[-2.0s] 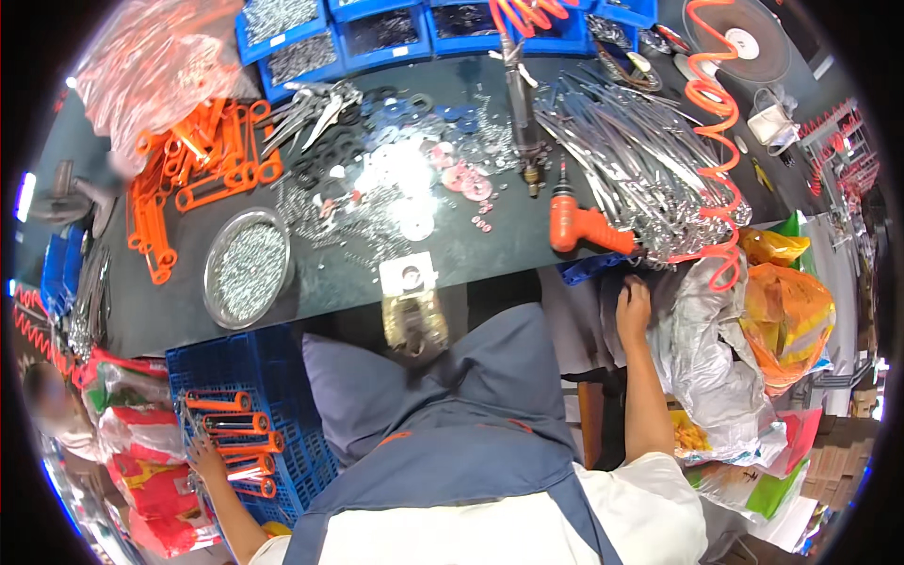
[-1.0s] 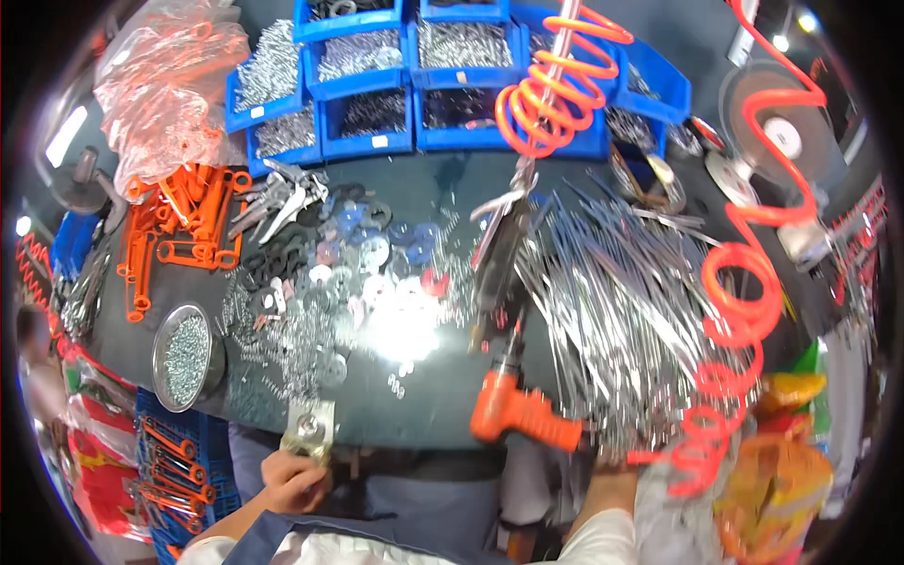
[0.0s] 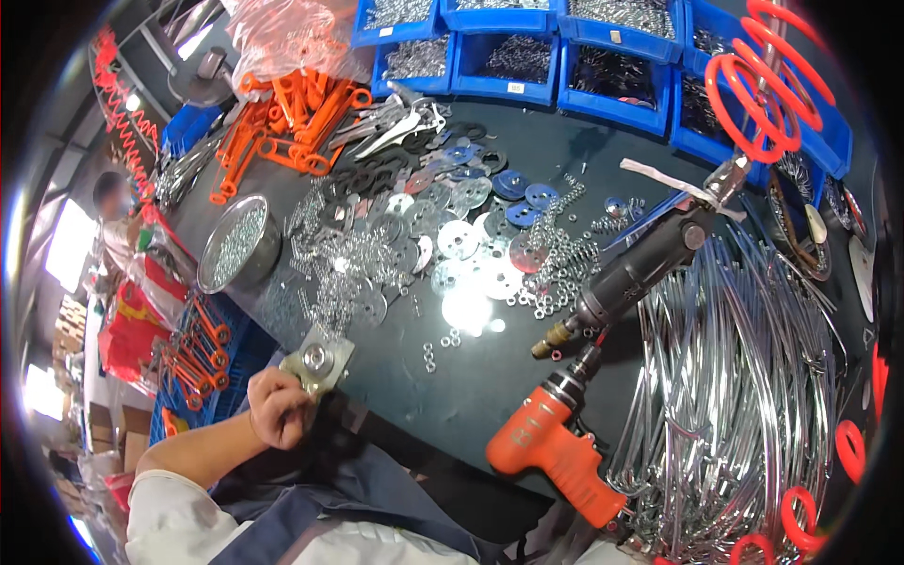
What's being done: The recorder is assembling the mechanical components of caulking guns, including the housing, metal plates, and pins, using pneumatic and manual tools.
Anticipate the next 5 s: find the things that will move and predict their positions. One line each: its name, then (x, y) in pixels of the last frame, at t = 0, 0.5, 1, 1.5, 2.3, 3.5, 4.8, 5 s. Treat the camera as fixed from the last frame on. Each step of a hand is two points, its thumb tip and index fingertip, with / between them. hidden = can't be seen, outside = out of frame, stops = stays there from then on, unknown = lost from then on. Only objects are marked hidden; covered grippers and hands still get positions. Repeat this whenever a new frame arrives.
white plastic bag: hidden hidden hidden (587, 548) (129, 408) (99, 403) stops
silver caulking gun handle: hidden hidden hidden hidden hidden hidden (259, 367) (258, 349)
left hand: (297, 409)/(303, 396) (301, 414)/(307, 400) (323, 409)/(326, 394) (341, 523)/(354, 523) (107, 414)/(112, 405) (273, 236)/(280, 224) (232, 394)/(253, 371) (262, 387)/(225, 346)
right hand: (609, 327)/(615, 312) (641, 342)/(647, 326) (637, 490)/(651, 479) outside (276, 431)/(262, 396) (421, 526)/(422, 520) (249, 405)/(264, 422) (243, 408)/(260, 425)

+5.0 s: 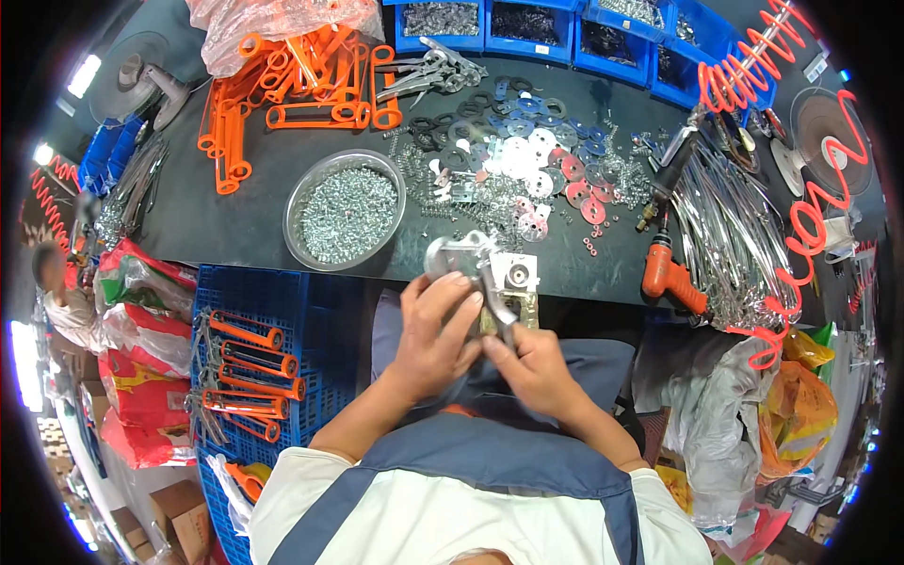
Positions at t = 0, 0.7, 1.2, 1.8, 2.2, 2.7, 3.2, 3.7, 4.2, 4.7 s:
silver caulking gun handle: (480, 282) (490, 326) (542, 313) (531, 294) (452, 315) (440, 321) (484, 331) (484, 347) (424, 308) (458, 322)
left hand: (473, 324)/(465, 290) (512, 343)/(509, 276) (546, 325)/(546, 290) (529, 318)/(530, 298) (461, 298)/(456, 291) (434, 295)/(437, 289) (488, 296)/(485, 290) (496, 300)/(496, 291) (429, 300)/(421, 257) (462, 307)/(457, 266)
right hand: (491, 343)/(499, 354) (567, 236)/(568, 226) (564, 315)/(575, 310) (550, 325)/(558, 314) (548, 237)/(553, 235) (552, 194)/(555, 194) (526, 332)/(529, 326) (510, 329)/(509, 316) (710, 281)/(721, 271) (719, 312)/(724, 310)

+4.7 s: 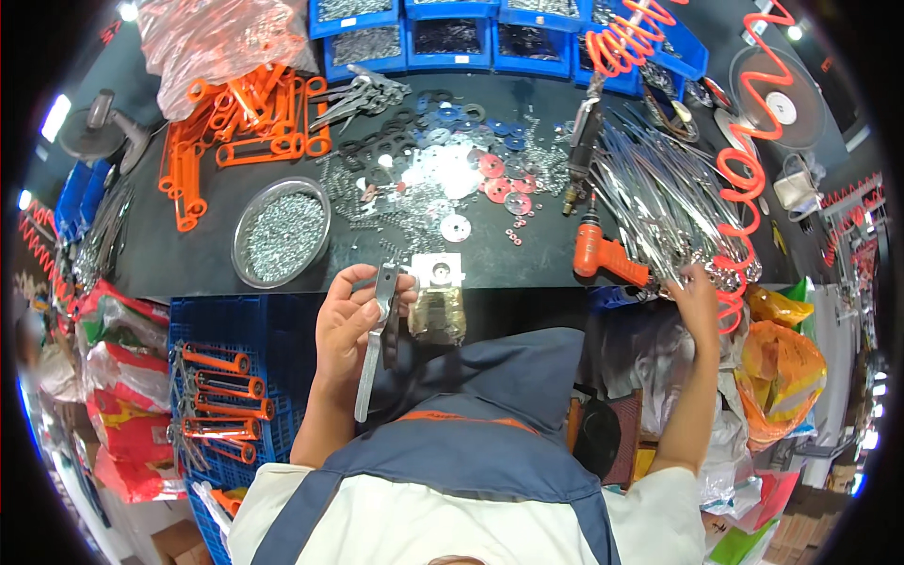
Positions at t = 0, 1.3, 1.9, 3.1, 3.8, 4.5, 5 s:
silver caulking gun handle: (379, 318) (301, 282) (444, 319) (377, 341) (348, 337) (356, 314) (340, 285)
steel plunger rod: hidden (409, 294) (499, 373) (442, 366) (419, 362) (434, 339) (413, 301)
left hand: (378, 303)/(375, 268) (368, 303)/(361, 261) (379, 357)/(388, 312) (414, 347)/(423, 329) (382, 337)/(390, 317) (384, 336)/(403, 304) (372, 295)/(382, 279)
right hand: (671, 285)/(678, 283) (457, 345)/(442, 315) (488, 331)/(477, 297) (494, 211)/(492, 197) (480, 178)/(485, 153) (480, 175)/(477, 145) (686, 96)/(676, 92)

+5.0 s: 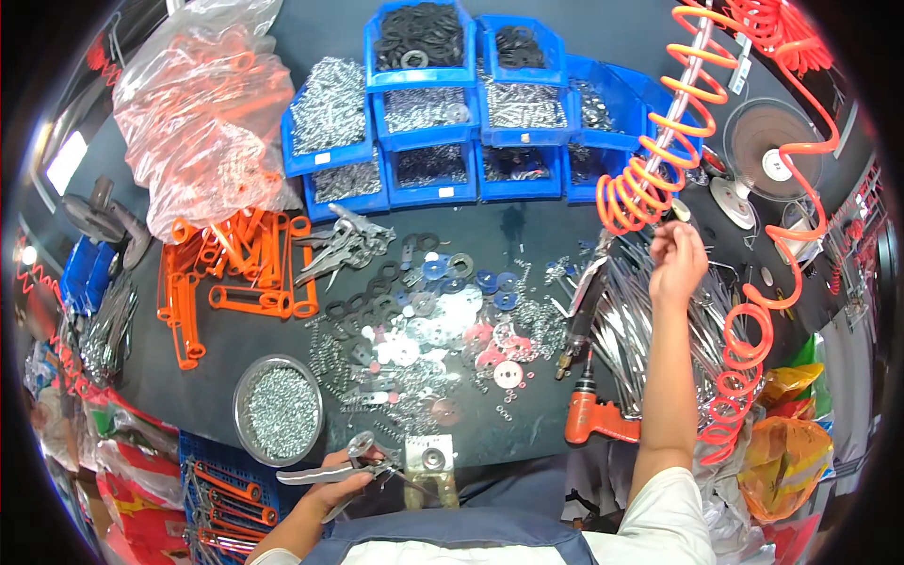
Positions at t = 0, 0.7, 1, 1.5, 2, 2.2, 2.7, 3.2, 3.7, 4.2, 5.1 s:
silver caulking gun handle: (339, 466) hidden hidden hidden (334, 473) (339, 451) (353, 555) (328, 544) (420, 528) (417, 511) (409, 515)
steel plunger rod: (407, 479) hidden hidden hidden hidden hidden hidden outside outside (471, 551) (464, 551)
handful of small metal plates: hidden hidden hidden hidden (702, 146) (735, 189) (472, 417) stops
left hand: (369, 479)/(378, 455) (361, 455)/(360, 434) (374, 453)/(372, 433) (367, 460)/(367, 438) (347, 490)/(355, 468) (356, 460)/(356, 439) outside/(382, 540) outside/(374, 530) (449, 552)/(471, 523) (444, 520)/(446, 512) (437, 526)/(445, 519)
right hand: (678, 225)/(667, 222) (656, 132)/(660, 123) (651, 163)/(652, 154) (665, 151)/(660, 142) (721, 129)/(714, 120) (736, 172)/(730, 168) (474, 376)/(477, 372) (488, 377)/(476, 350) (490, 409)/(504, 401) (520, 419)/(516, 418) (484, 508)/(482, 500)

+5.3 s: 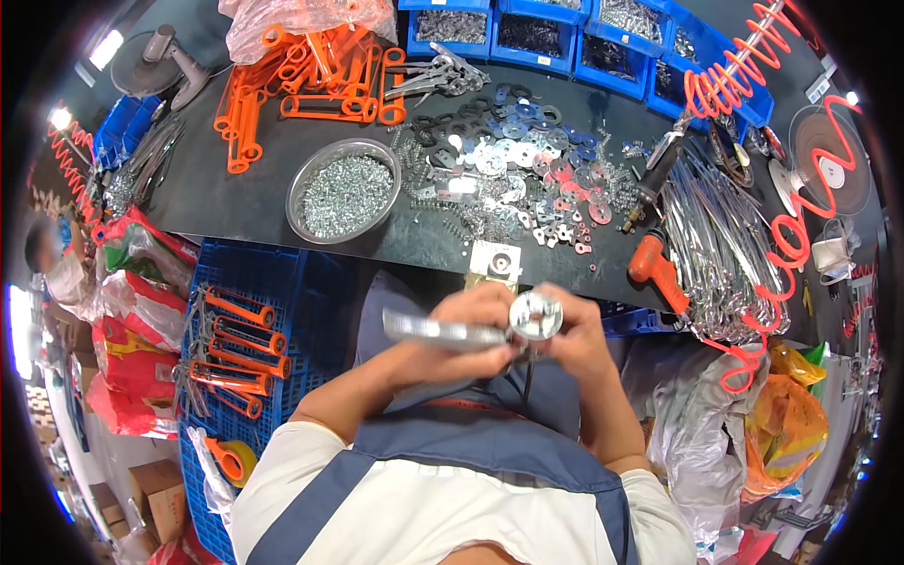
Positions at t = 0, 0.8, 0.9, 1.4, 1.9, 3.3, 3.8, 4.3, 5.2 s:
silver caulking gun handle: (483, 331) (434, 340) (446, 339) (489, 343) (463, 340) (482, 326) (477, 337) stops
steel plunger rod: (528, 379) (493, 379) (500, 382) (527, 386) hidden hidden hidden hidden hidden
left hand: (510, 355)/(515, 339) (474, 344)/(475, 347) (482, 345)/(484, 345) (516, 356)/(513, 304) (491, 327)/(502, 306) (473, 316)/(481, 302) (455, 309)/(469, 286) (396, 120)/(379, 105) (420, 194)/(447, 214)
right hand: (525, 345)/(524, 321) (484, 204)/(487, 196) (492, 254)/(490, 209) (527, 322)/(524, 315) (512, 196)/(510, 189) (498, 329)/(492, 312) (530, 324)/(522, 299) (536, 334)/(529, 315) (603, 191)/(571, 125)

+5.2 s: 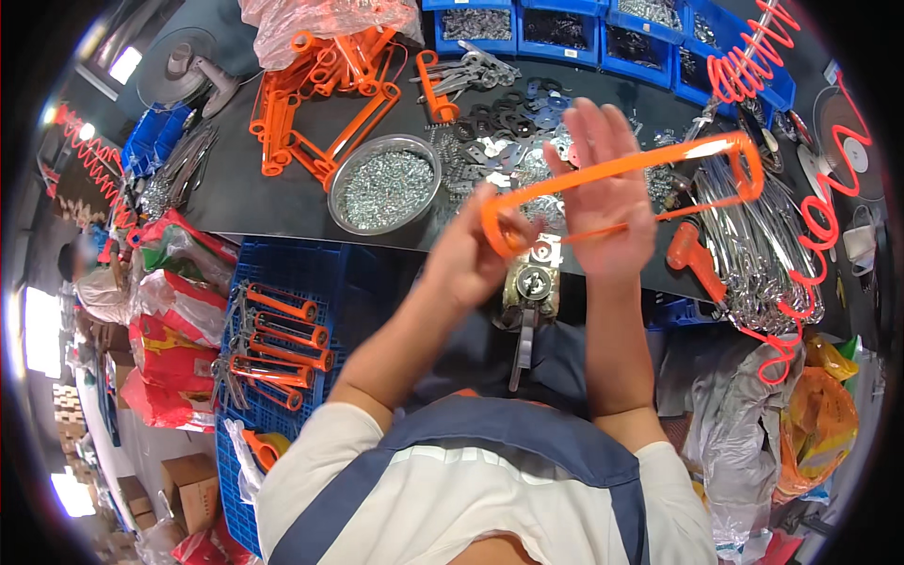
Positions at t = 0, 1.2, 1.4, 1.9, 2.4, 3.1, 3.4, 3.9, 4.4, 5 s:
orange caulking gun frame: (621, 188) (557, 209) (553, 217) (552, 218) (558, 226) (550, 222) stops
orange pneumatic screwdriver: (691, 253) (691, 253) (691, 253) (691, 253) (691, 253) (691, 253) (692, 253) (745, 275) (654, 340) (637, 347)
left hand: (473, 184)/(499, 203) (544, 314)/(542, 260) (542, 313)/(543, 270) (546, 316)/(523, 266) (542, 319)/(534, 277) (514, 301)/(512, 267) (411, 201)/(402, 185) (374, 162)/(382, 161) (490, 286)/(508, 294) (512, 300)/(524, 311)
right hand: (648, 178)/(615, 116) (647, 210)/(650, 216) (640, 246)/(636, 251) (549, 288)/(554, 310) (552, 300)/(553, 321) (635, 282)/(639, 280) (702, 269)/(705, 245) (745, 313)/(724, 272) (645, 394)/(623, 339) (616, 389)/(607, 352)

